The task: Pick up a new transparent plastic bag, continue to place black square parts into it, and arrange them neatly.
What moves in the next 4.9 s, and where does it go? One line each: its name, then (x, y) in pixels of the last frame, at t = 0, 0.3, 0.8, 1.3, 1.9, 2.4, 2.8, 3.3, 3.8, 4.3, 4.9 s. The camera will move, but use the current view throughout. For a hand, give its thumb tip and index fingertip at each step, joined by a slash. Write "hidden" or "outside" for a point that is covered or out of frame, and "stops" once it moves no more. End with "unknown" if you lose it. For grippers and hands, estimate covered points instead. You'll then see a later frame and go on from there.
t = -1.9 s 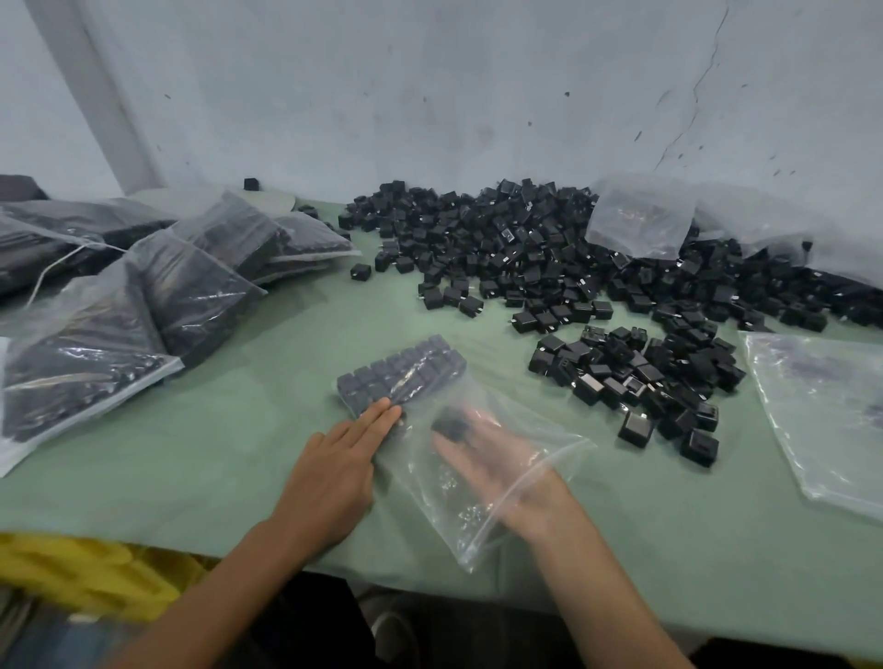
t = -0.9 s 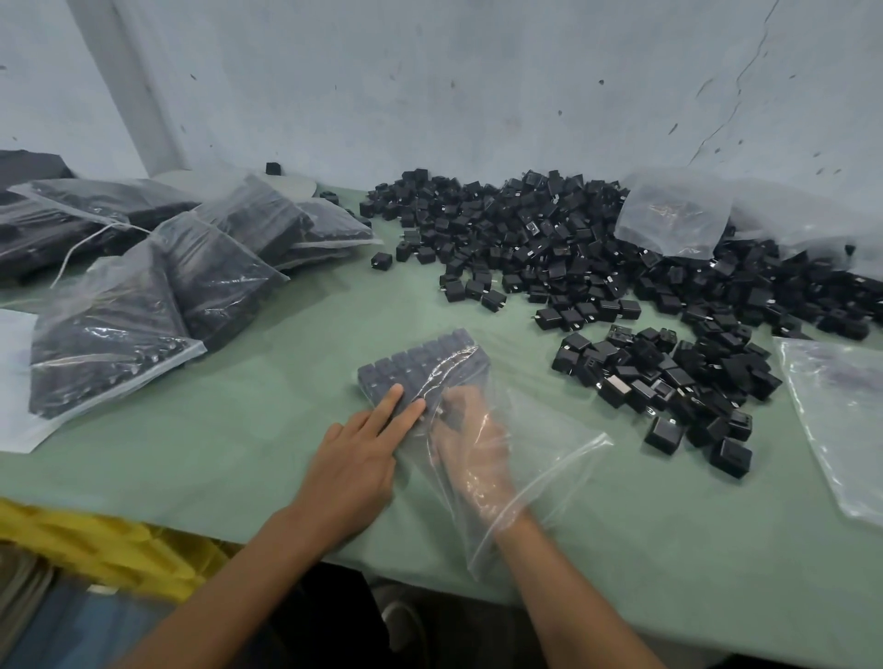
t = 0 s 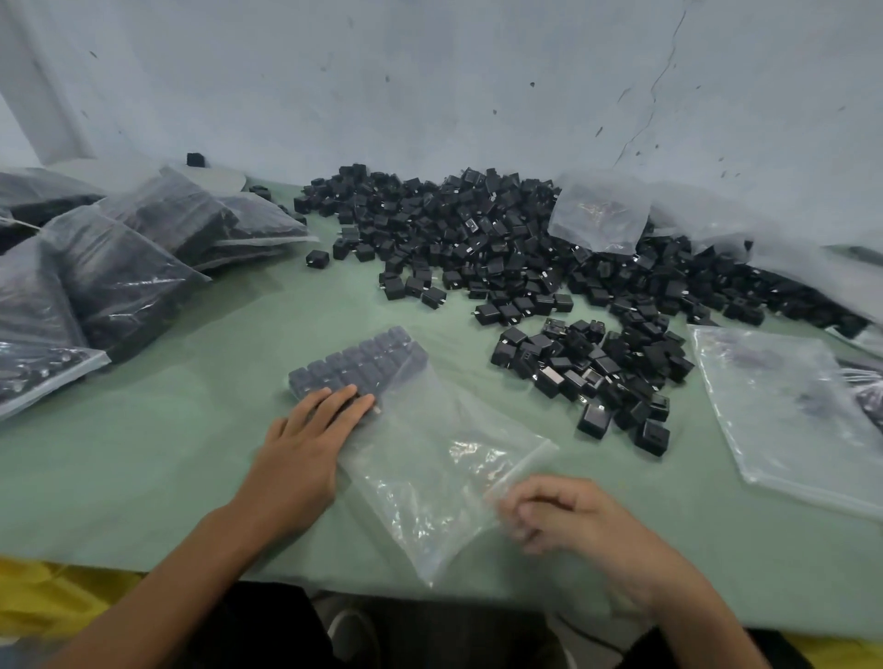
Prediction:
black square plug part: (595, 419) (600, 415) (617, 478) (420, 427) (414, 411) (409, 411) (406, 415) (399, 411) hidden hidden hidden
black square plug part: (548, 381) (548, 381) (548, 381) (548, 381) (548, 381) (548, 381) (548, 381) (548, 381) (548, 381) (553, 377) (584, 394)
left hand: (318, 459)/(363, 395) (319, 459)/(365, 397) (319, 459)/(365, 396) (321, 454)/(365, 394) (322, 450)/(367, 395) (323, 454)/(365, 393) (326, 445)/(368, 393) (371, 411)/(389, 383) stops
right hand: (524, 517)/(504, 520) (587, 421)/(581, 398) (593, 488)/(599, 467) (417, 435)/(408, 419) (382, 414)/(398, 402) (397, 406)/(390, 392) (403, 410)/(392, 380) (394, 410)/(379, 387) (442, 486)/(419, 457) (550, 379)/(549, 355) (570, 404)/(570, 379)

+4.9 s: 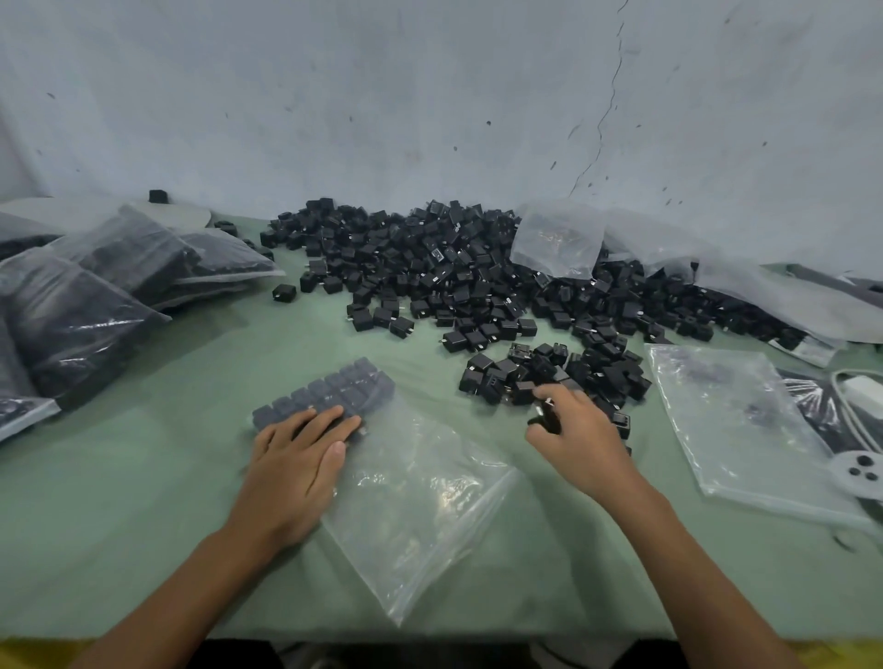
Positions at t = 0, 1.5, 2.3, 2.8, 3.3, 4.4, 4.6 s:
black square plug part: (546, 417) (384, 430) hidden hidden hidden hidden hidden
black square plug part: hidden (555, 422) (555, 422) (559, 425) (559, 497) (402, 415) (410, 420)
left hand: (335, 441)/(353, 420) (337, 440)/(353, 416) (353, 435)/(365, 413) (353, 431)/(366, 407) stops
right hand: (534, 427)/(532, 403) (398, 419)/(392, 419) (441, 585)/(419, 584) (555, 429)/(550, 402) (562, 492)/(544, 470) (387, 420)/(398, 410) (397, 420)/(412, 407)

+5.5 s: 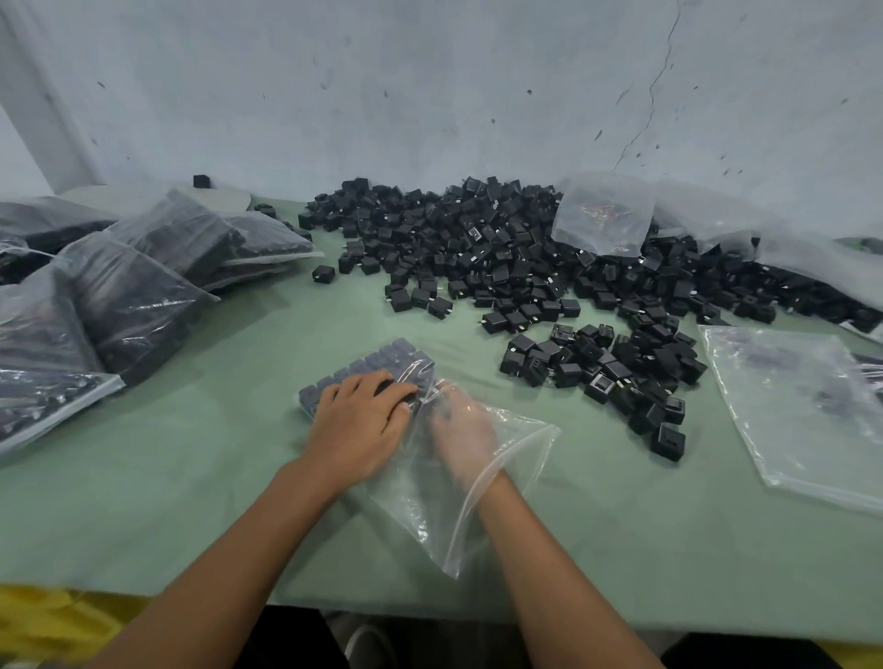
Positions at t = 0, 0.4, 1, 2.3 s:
black square plug part: (668, 441) (668, 441) (668, 441) (456, 432)
left hand: (402, 400)/(412, 384) (409, 397)/(426, 371) stops
right hand: (440, 403)/(436, 390) (432, 405)/(426, 384) (490, 538)/(466, 523) (462, 440)/(451, 423)

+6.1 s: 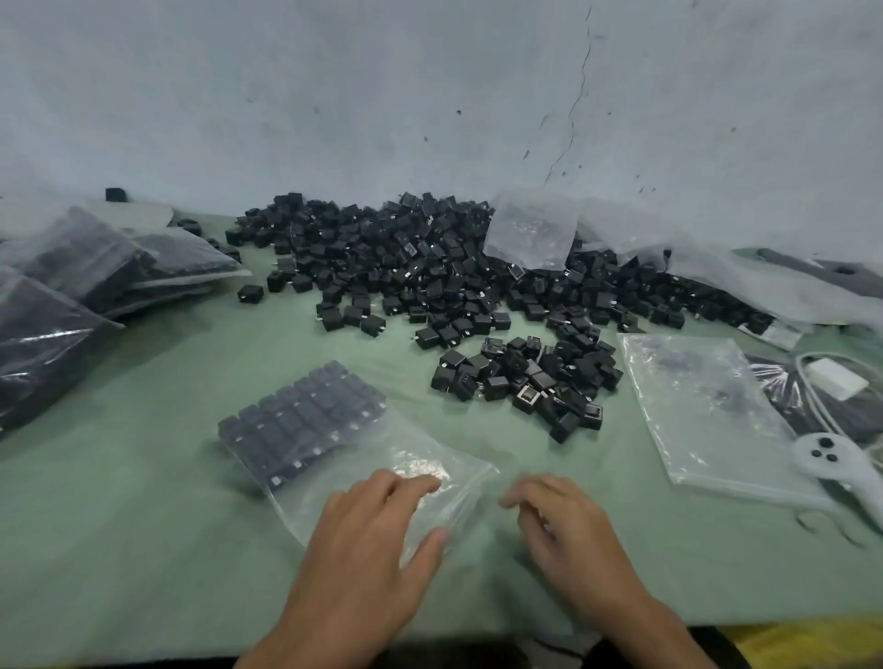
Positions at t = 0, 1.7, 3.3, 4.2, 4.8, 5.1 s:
transparent zip bag with rows of black parts: (352, 466) (346, 477) (353, 481) stops
black square plug part: (527, 397) (527, 397) (527, 397) (524, 405) (523, 432) (474, 572)
left hand: (452, 534)/(449, 480) (396, 550)/(391, 528) (258, 557)/(291, 500) stops

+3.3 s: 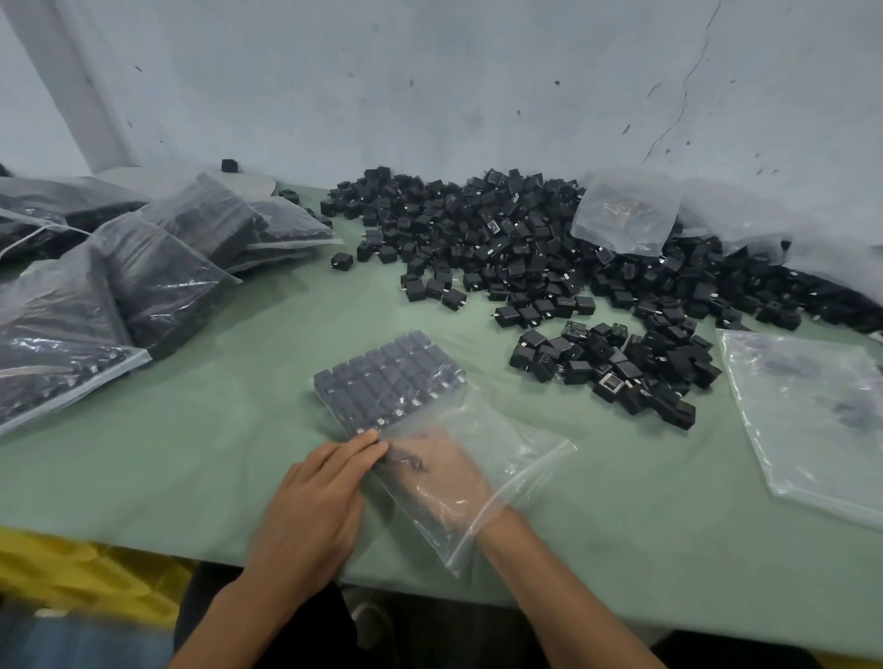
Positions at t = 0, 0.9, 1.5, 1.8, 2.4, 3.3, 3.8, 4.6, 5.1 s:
black square plug part: (608, 386) (606, 392) (608, 417) (553, 543) (414, 430) (399, 441) hidden hidden hidden
black square plug part: hidden hidden hidden (686, 415) (686, 415) (686, 415) (686, 415) (686, 415) (669, 426)
black square plug part: hidden hidden hidden hidden hidden (655, 399) (655, 399) (655, 399) (580, 461)
left hand: (350, 495)/(378, 450) (350, 494)/(380, 450) (351, 494)/(381, 448) (351, 493)/(383, 450) (350, 494)/(384, 448) (355, 495)/(382, 452) (366, 474)/(390, 438) (384, 468)/(407, 433) (385, 470)/(403, 435)
right hand: (421, 460)/(393, 462) (592, 402)/(594, 383) (597, 427)/(596, 400) (556, 560)/(539, 525) (416, 440)/(412, 420) (409, 449)/(401, 419) unknown

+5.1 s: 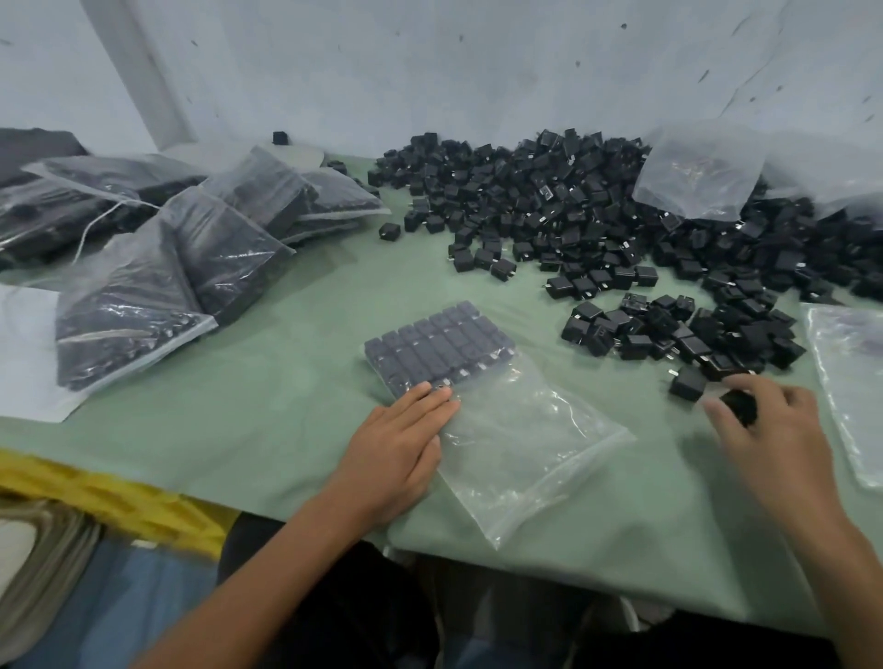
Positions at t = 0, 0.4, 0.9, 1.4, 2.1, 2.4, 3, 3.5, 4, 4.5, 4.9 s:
transparent zip bag with rows of black parts: (487, 414) (487, 414) (483, 406) (479, 410) (488, 406) (501, 392) stops
black square plug part: (636, 439) (559, 494) (476, 401) (477, 389) (484, 400) (490, 388) hidden hidden hidden hidden hidden
black square plug part: (687, 385) (687, 385) (687, 385) (687, 385) (687, 385) (687, 385) (687, 385) (688, 384) (537, 399) (501, 371) (504, 376)
left hand: (433, 438)/(451, 405) (429, 430)/(448, 401) (426, 433)/(445, 397) (425, 434)/(444, 396) (408, 411)/(406, 364) (427, 389)/(434, 359) (468, 376)/(481, 372) (468, 376)/(483, 371) (466, 371)/(487, 368) (467, 374)/(483, 355) (474, 379)/(486, 364)
right hand: (705, 403)/(720, 387) (567, 498)/(542, 466) (483, 399)/(472, 390) (460, 407)/(473, 378) (481, 393)/(474, 392) (501, 392)/(500, 387) (619, 466)/(581, 472) (678, 395)/(676, 376) (537, 416)/(532, 396) (508, 379)/(499, 352) (507, 375)/(493, 357)

